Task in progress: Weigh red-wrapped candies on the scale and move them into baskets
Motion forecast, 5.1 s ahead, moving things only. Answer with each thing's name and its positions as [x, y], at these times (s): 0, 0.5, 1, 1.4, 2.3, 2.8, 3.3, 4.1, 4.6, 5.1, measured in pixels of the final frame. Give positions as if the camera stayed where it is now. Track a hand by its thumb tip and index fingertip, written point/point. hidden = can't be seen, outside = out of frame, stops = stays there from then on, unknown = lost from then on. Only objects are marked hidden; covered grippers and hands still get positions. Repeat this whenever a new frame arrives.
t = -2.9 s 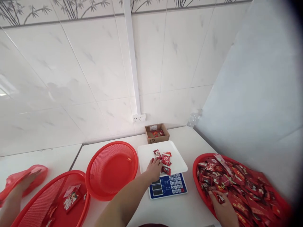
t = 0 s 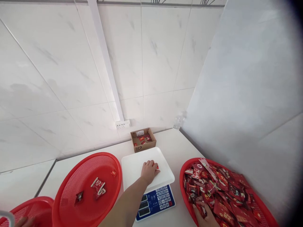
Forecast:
bunch of three red candies: [154, 167] [127, 165] [107, 184] stops
small orange candy: hidden hidden hidden [141, 179] [131, 165] [133, 165] [140, 166] stops
dark red candy with white lettering: hidden hidden hidden [155, 180] [142, 170] [145, 167] stops
beige snack packet: hidden hidden hidden hidden hidden hidden hidden [233, 213] [209, 222] [212, 204]
left hand: [159, 170]/[158, 166] [128, 165]/[129, 163] [101, 210]/[110, 193] [109, 205]/[111, 191] [108, 221]/[110, 207] outside/[109, 214] [120, 220]/[122, 209] [133, 224]/[136, 214] outside/[138, 217] outside/[136, 221]
right hand: [193, 203]/[196, 204] [193, 205]/[196, 204] [195, 194]/[197, 193] [152, 170]/[153, 173] [145, 167]/[149, 157] [131, 180]/[129, 172] [179, 185]/[177, 176] [229, 208]/[227, 203] [206, 218]/[209, 222] [206, 200]/[208, 202]

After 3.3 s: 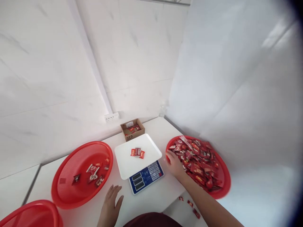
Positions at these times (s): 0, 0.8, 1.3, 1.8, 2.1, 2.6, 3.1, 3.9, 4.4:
beige snack packet: hidden [202, 166] [187, 175] [187, 162] [146, 164] [142, 160] stops
dark red candy with white emblem: hidden hidden hidden [186, 168] [144, 168] [134, 161] stops
left hand: [120, 196]/[121, 188] [132, 195]/[134, 188] [134, 197]/[136, 189] [131, 201]/[134, 192] [129, 204]/[132, 194] [128, 205]/[131, 195] [128, 206]/[131, 196] [134, 209]/[136, 198] [134, 209]/[137, 199]
right hand: [166, 158]/[164, 152] [200, 165]/[199, 162] [186, 175]/[187, 177] [184, 161]/[186, 164] [145, 165]/[144, 164] [149, 156]/[150, 151] [156, 162]/[154, 158] [186, 175]/[185, 171] [186, 172]/[187, 169]

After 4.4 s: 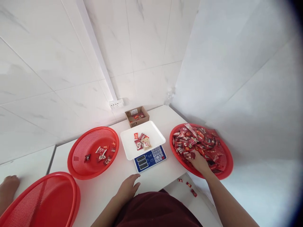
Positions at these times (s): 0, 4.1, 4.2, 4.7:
dark red candy with white emblem: [190, 155] [148, 133] stops
right hand: [189, 157]/[190, 154] [169, 156]/[167, 150] stops

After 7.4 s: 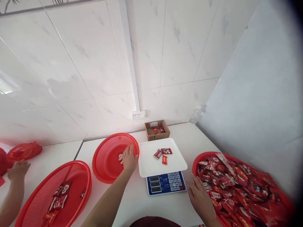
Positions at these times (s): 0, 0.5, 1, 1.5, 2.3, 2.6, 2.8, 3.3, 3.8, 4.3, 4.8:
dark red candy with white lettering: [158, 154] [157, 153] [127, 153] stops
orange-red candy: [165, 160] [165, 160] [165, 160] [138, 153] hidden hidden hidden hidden hidden hidden hidden
dark red candy with white emblem: [167, 151] [167, 151] [167, 151] [167, 151] [146, 152] [111, 163] stops
large orange-red snack packet: hidden hidden hidden hidden hidden hidden hidden hidden [245, 201] [246, 193] [184, 164]
left hand: [137, 155]/[133, 146] [155, 157]/[159, 157] unknown
right hand: [189, 188]/[186, 183] [189, 188]/[186, 183] [175, 172]/[173, 165] [149, 155]/[149, 150] [147, 154]/[146, 147] [158, 161]/[156, 150] [201, 181]/[199, 171] [220, 200]/[225, 187] [241, 198]/[234, 194] [260, 190]/[260, 188] [189, 158]/[191, 158]

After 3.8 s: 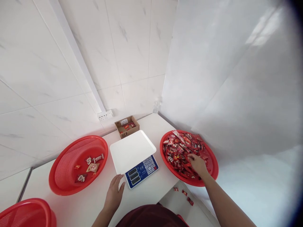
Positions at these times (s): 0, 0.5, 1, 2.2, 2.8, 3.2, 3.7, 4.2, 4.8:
large orange-red snack packet: [191, 158] [191, 153] [152, 149] [130, 161] [129, 161] [128, 155] [127, 150] stops
small red candy: hidden hidden [156, 142] [134, 145] stops
small bright red candy: hidden hidden hidden hidden hidden hidden [121, 203] [136, 192] [130, 194]
left hand: [122, 182]/[123, 176] [125, 181]/[127, 176] [127, 186]/[129, 179] [141, 194]/[136, 196] [138, 212]/[133, 210] [130, 214]/[125, 210] [122, 199]/[119, 195] [136, 187]/[134, 182] [130, 187]/[129, 183]
right hand: [189, 158]/[186, 157] [196, 147]/[196, 146] [155, 143]/[156, 142] [142, 147]/[141, 140] [135, 159]/[130, 156] [136, 157]/[130, 158] [133, 153]/[132, 149] [141, 180]/[138, 179] [171, 157]/[172, 153]

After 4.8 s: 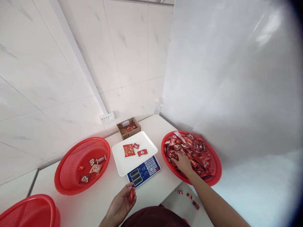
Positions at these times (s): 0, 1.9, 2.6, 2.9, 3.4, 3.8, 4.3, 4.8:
small bright red candy: [132, 194] [129, 200] [128, 200] [127, 201] [127, 202] [127, 201] [127, 202] hidden
red and white patterned packet: hidden hidden [153, 143] [142, 148] [139, 151] [138, 153] [146, 161] [135, 198]
left hand: [132, 187]/[131, 183] [128, 191]/[128, 189] [128, 191]/[128, 189] [126, 192]/[126, 191] [126, 192]/[126, 190] [126, 192]/[126, 190] [126, 192]/[126, 190] [135, 185]/[134, 184]
right hand: [173, 158]/[174, 154] [170, 148]/[169, 144] [156, 148]/[155, 148] [143, 151]/[142, 152] [140, 155]/[139, 155] [140, 155]/[140, 156] [149, 162]/[148, 163] [138, 191]/[140, 198]

